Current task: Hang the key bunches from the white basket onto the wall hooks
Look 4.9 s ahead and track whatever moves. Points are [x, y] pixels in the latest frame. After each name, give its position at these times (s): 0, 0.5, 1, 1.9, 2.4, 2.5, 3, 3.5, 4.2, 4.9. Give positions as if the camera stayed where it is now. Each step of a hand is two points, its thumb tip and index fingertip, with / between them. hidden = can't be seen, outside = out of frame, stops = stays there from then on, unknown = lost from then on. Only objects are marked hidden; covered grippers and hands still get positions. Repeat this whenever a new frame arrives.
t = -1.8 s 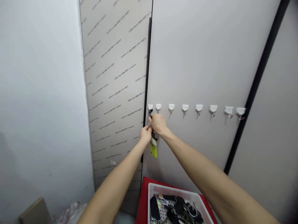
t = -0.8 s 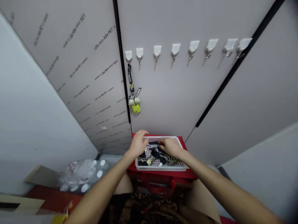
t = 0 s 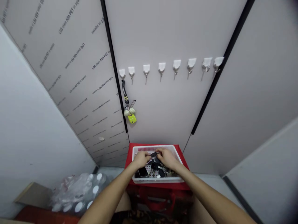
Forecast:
key bunch with braided strap and black fob: [147, 163] [146, 148] [135, 104] [134, 100] stops
black-headed keys on silver clip: hidden hidden hidden hidden hidden hidden [149, 155] [151, 139] [148, 93] [146, 95]
key bunch with brass fish charm: hidden [173, 172] [173, 172] [173, 172] [173, 172] [173, 172] [173, 172] [173, 172] [173, 172] [167, 167]
left hand: [150, 156]/[150, 159] [150, 137]/[151, 140] [136, 94]/[138, 94] [143, 132]/[145, 125] [145, 162]/[149, 159] [144, 160]/[147, 157] [150, 144]/[152, 142] [149, 127]/[148, 125] [144, 96]/[146, 92] [166, 176]/[167, 163]
right hand: [159, 154]/[155, 152] [149, 134]/[147, 135] [132, 86]/[131, 87] [150, 137]/[148, 135] [165, 160]/[158, 156] [165, 159]/[158, 156] [152, 148]/[148, 150] [150, 128]/[150, 132] [144, 81]/[145, 86] [174, 172]/[168, 164]

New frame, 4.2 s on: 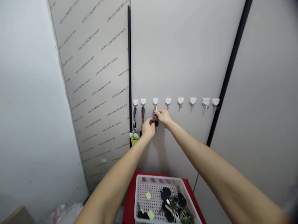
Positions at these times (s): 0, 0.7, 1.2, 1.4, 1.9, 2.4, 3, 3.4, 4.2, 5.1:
key bunch with brass fish charm: [185, 216] [175, 208] [162, 199] [161, 198] [164, 188] [160, 164] [170, 144] [168, 119] [166, 121] [166, 121]
left hand: [153, 123]/[155, 120] [174, 221]/[174, 202] [152, 200]/[155, 192] [153, 199]/[157, 195] [167, 182]/[166, 178] [164, 155]/[163, 150] [168, 150]/[167, 143] [169, 126]/[167, 116] [150, 185]/[153, 179] [145, 193]/[151, 190]
right hand: [154, 111]/[154, 115] [184, 218]/[177, 204] [174, 196]/[169, 190] [166, 204]/[165, 196] [164, 182]/[159, 183] [166, 164]/[163, 162] [171, 132]/[171, 134] [171, 108]/[171, 109] [161, 184]/[157, 184] [174, 202]/[168, 195]

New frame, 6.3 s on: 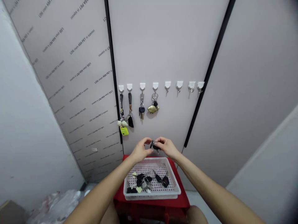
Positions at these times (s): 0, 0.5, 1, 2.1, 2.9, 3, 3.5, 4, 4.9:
bunch of black-headed keys: [155, 146] [167, 108] [167, 101] stops
bunch of black-headed keys: hidden hidden hidden [153, 168] [169, 124] [169, 123] [166, 123] [176, 108] [176, 105]
left hand: [151, 151]/[153, 143] [164, 118]/[166, 110] [168, 113]/[168, 105] [143, 168]/[148, 164] [169, 125]/[170, 121] [170, 121]/[171, 119] [167, 118]/[167, 118] [177, 113]/[176, 107] [149, 169]/[150, 162]
right hand: [155, 144]/[156, 144] [169, 103]/[168, 105] [169, 94]/[168, 96] [155, 163]/[155, 166] [174, 117]/[173, 118] [174, 116]/[174, 115] [171, 126]/[171, 124] [181, 96]/[182, 98] [166, 162]/[162, 161]

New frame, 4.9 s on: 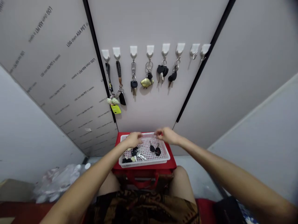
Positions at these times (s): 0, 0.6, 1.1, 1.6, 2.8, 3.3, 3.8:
bunch of black-headed keys: [156, 150] [154, 143] [156, 132] [165, 114] [186, 73] [187, 71] [187, 71]
left hand: [142, 142]/[143, 136] [145, 146]/[149, 138] [155, 132]/[156, 134] [167, 107]/[169, 106] [154, 115]/[156, 108] [136, 150]/[139, 146] [139, 150]/[142, 147]
right hand: [159, 135]/[155, 135] [157, 141]/[157, 144] [159, 130]/[157, 131] [172, 106]/[171, 108] [196, 64]/[195, 64] [141, 152]/[142, 152] [147, 149]/[146, 151]

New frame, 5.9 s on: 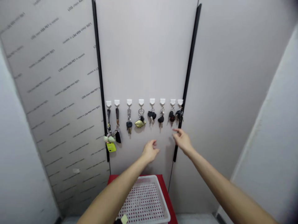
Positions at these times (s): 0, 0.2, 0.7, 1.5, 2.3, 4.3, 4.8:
key bunch with neon yellow tag and strap: [109, 138] [109, 138] [109, 138] [110, 129] [129, 195] [123, 182] [123, 182]
key bunch with braided strap and black fob: [118, 128] [118, 128] [118, 128] [117, 125] [135, 184] [138, 186] [138, 186]
black-headed keys on silver clip: [129, 123] [129, 123] [129, 123] [125, 122] [141, 178] hidden hidden
key bunch with brass fish charm: [140, 122] [140, 122] [140, 122] [140, 122] [140, 122] [141, 108] [142, 112]
left hand: [158, 150]/[157, 141] [143, 148]/[139, 135] [133, 134]/[120, 114] [116, 127]/[113, 124] [132, 178]/[135, 175] [134, 99]/[135, 93] [135, 101]/[137, 97]
right hand: [173, 135]/[171, 130] [151, 149]/[150, 134] [135, 134]/[146, 112] [125, 121]/[126, 123] [136, 171]/[136, 176] unknown

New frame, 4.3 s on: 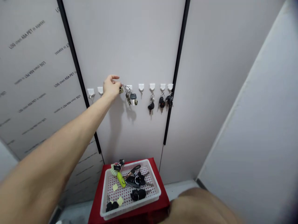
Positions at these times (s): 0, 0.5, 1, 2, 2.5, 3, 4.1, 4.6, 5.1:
key bunch with brass fish charm: [129, 96] [131, 100] [135, 88] hidden hidden hidden hidden hidden hidden
bunch of black and silver keys: [169, 100] [169, 100] [169, 100] [170, 98] [171, 83] [170, 89] hidden hidden hidden
left hand: [121, 86]/[120, 79] [122, 88]/[124, 83] [129, 76]/[129, 71] unknown

